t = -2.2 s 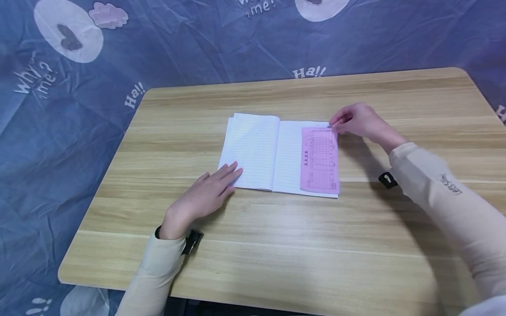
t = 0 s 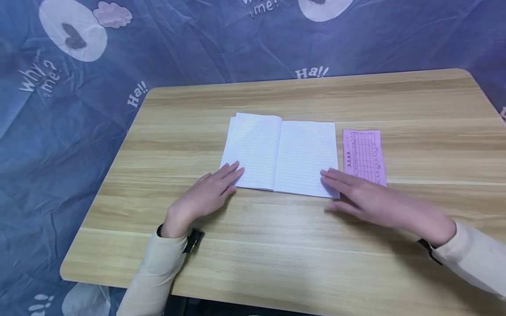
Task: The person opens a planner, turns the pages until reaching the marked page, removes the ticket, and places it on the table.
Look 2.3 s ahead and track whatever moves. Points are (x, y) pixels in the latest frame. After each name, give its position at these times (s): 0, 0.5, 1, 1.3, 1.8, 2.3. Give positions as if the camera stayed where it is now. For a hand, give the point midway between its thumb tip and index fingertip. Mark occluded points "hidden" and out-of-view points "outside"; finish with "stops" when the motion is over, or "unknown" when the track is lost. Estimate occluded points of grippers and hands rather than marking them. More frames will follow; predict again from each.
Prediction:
planner notebook with white lined pages: (278, 156) (278, 156) (279, 156) (279, 156) (283, 153) (306, 156)
right hand: (332, 192) (331, 200) (330, 200) (330, 200) (334, 184) (344, 155)

